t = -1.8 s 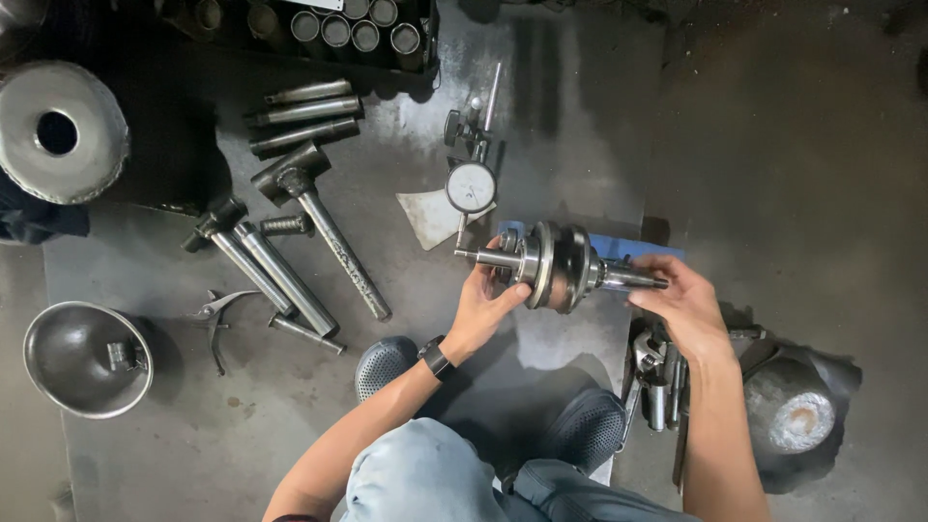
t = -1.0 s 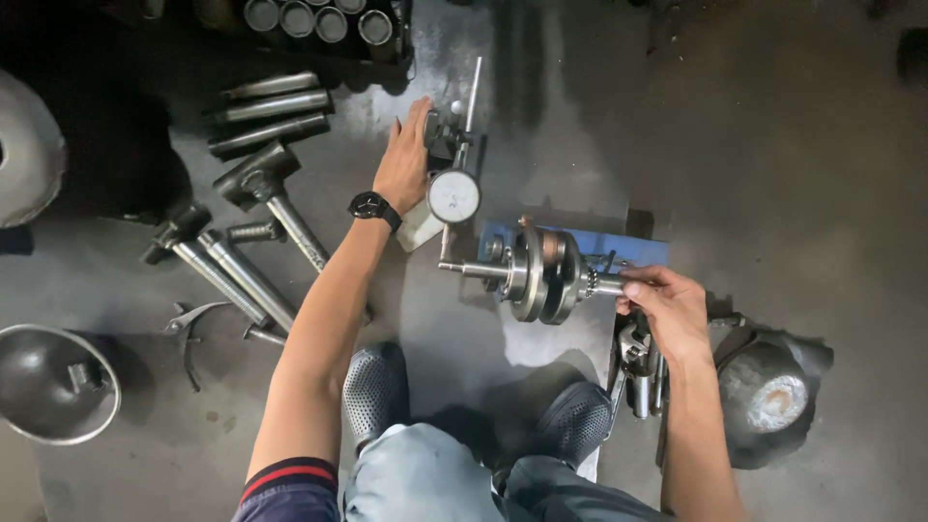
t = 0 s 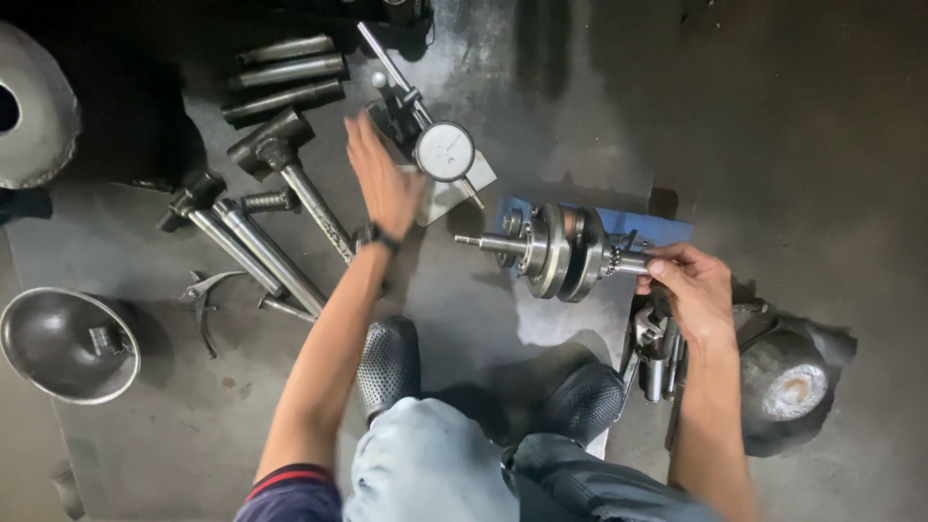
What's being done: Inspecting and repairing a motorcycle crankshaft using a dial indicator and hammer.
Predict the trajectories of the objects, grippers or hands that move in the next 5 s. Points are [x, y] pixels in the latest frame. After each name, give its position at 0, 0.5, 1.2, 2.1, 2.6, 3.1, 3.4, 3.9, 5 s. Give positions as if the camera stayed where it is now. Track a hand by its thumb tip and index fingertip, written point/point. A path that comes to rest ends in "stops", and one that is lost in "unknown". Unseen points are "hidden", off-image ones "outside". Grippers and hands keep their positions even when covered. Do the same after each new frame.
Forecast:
dial indicator on magnetic stand: [425, 130] [425, 130] [424, 150] [427, 185] [436, 188] [437, 187] [435, 186] stops
white plastic sheet piece: [447, 194] [451, 236] [435, 256] stops
left hand: [413, 170]/[362, 117] [446, 259]/[426, 201] [417, 166]/[374, 138] [417, 202]/[355, 158] [424, 204]/[385, 161] stops
right hand: [651, 263]/[649, 257] [651, 262]/[647, 254] [652, 261]/[647, 254] [652, 263]/[646, 255] [651, 261]/[647, 256] [652, 262]/[647, 258] [683, 242]/[652, 260] [647, 270]/[644, 255] [643, 276]/[640, 243]

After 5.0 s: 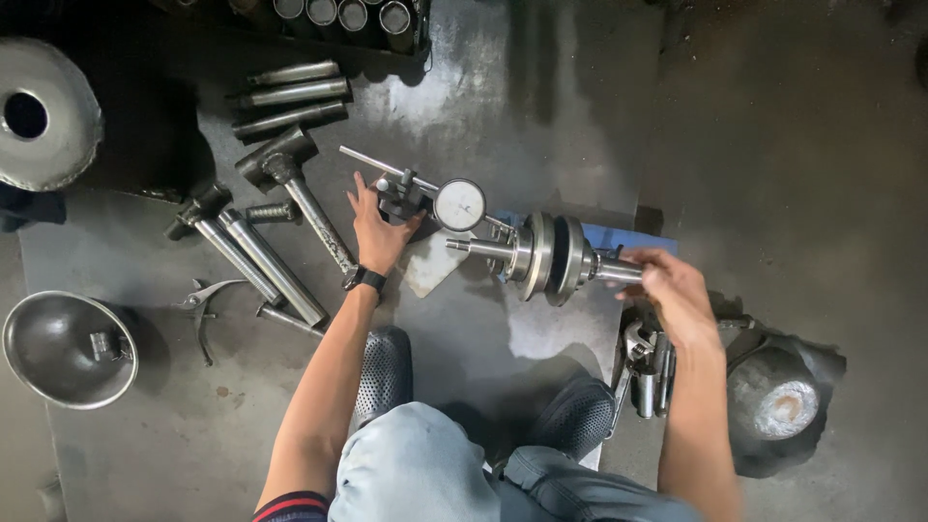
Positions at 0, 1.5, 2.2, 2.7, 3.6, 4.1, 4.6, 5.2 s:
right hand: [630, 283]/[628, 252] [633, 270]/[620, 268] [664, 250]/[627, 262] [663, 252]/[625, 266] [622, 280]/[622, 248] [629, 280]/[624, 261] [648, 257]/[621, 275] [622, 288]/[625, 254]

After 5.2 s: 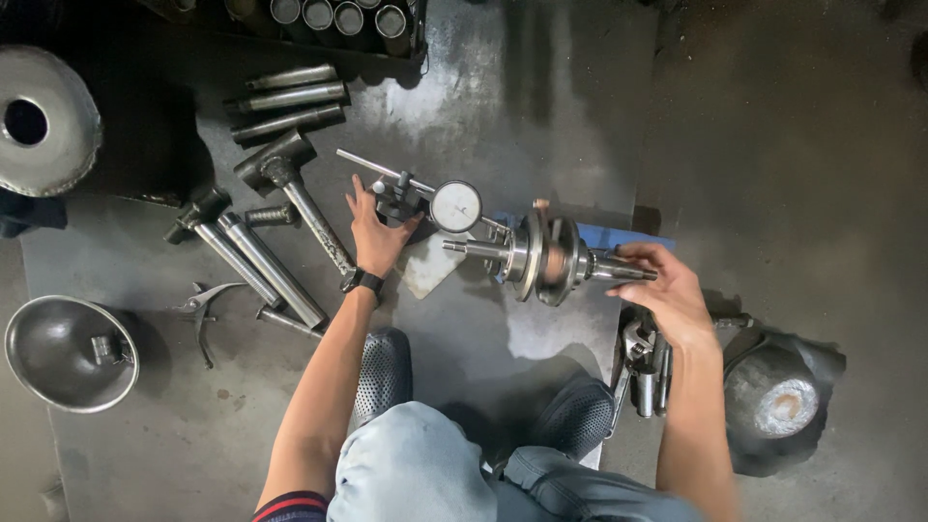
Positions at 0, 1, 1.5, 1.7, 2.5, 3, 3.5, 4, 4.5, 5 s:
steel crankshaft with connecting rod: [547, 258] [546, 259] [546, 259] [546, 259] [545, 259] [536, 236] [536, 236] hidden hidden hidden
left hand: [420, 216]/[383, 177] [419, 218]/[383, 179] [419, 217]/[382, 180] [419, 217]/[381, 179] [420, 218]/[382, 177] [301, 353]/[296, 342] outside unknown
right hand: [620, 288]/[623, 254] [613, 295]/[618, 246] [627, 271]/[615, 269] [621, 287]/[623, 263] [624, 284]/[623, 262] [753, 279]/[735, 268] unknown

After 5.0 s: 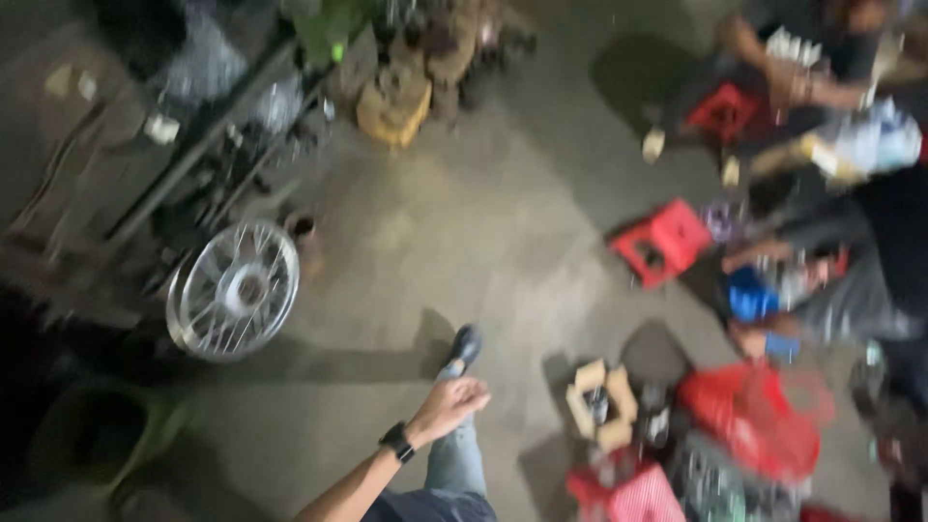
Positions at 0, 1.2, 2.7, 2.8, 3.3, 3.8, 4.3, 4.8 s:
left hand: [488, 400]/[487, 391] outside outside outside outside outside outside outside
right hand: [575, 467]/[571, 464] outside outside outside outside outside outside outside

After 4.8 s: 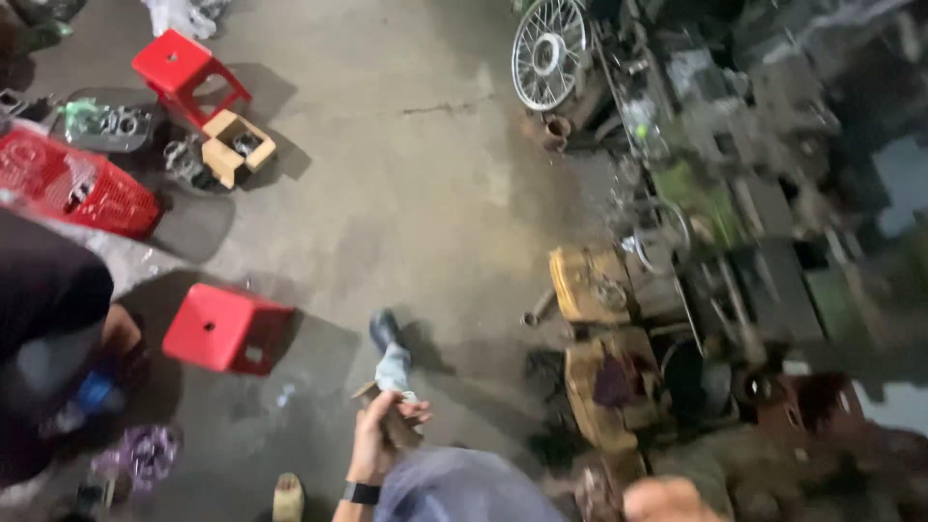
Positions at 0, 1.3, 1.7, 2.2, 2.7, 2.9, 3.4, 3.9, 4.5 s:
brass bar hammer: [392, 418] outside outside outside outside outside outside outside outside
left hand: [389, 394]/[402, 397] outside outside outside outside outside outside outside outside
right hand: [572, 470]/[568, 413] outside outside outside outside outside outside outside outside

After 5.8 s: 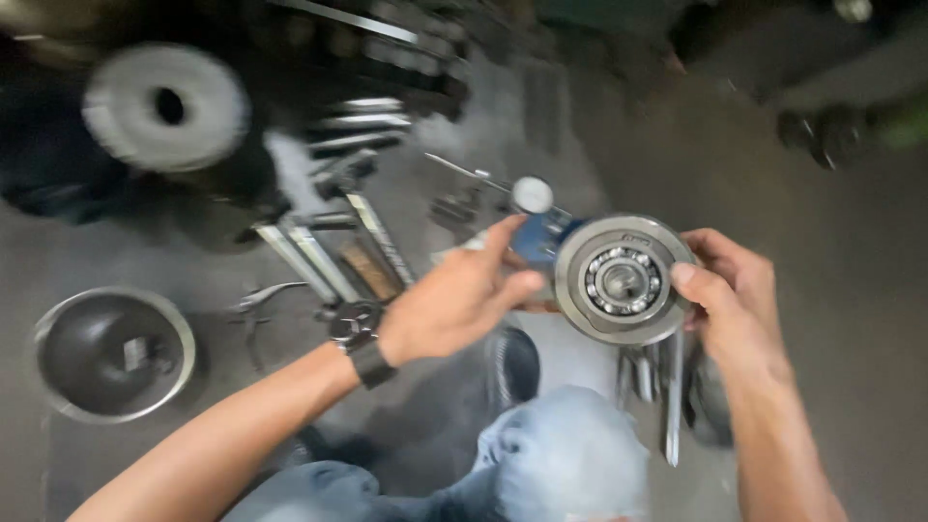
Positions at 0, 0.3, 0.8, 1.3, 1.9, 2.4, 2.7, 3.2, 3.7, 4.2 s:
steel crankshaft with connecting rod: [622, 280] [371, 204] [184, 280] [140, 211] [129, 201] [135, 202] [143, 222] [190, 368] [422, 282] [743, 272]
brass bar hammer: [370, 271] [370, 271] [370, 271] [364, 278] [80, 87] outside [129, 92] [367, 281] stops
left hand: [529, 281]/[515, 220] [282, 261]/[330, 242] [130, 299]/[168, 303] [84, 233]/[117, 241] [57, 207]/[121, 226] [69, 208]/[126, 230] [89, 241]/[141, 243] [121, 388]/[178, 385] [334, 247]/[378, 285] [788, 317]/[773, 237]
right hand: [676, 270]/[663, 250] [442, 198]/[420, 181] [302, 252]/[310, 241] [350, 280]/[364, 261] [70, 120]/[54, 67] outside [87, 140]/[101, 94] [326, 286]/[330, 243] [461, 326]/[452, 288] [697, 319]/[700, 271]

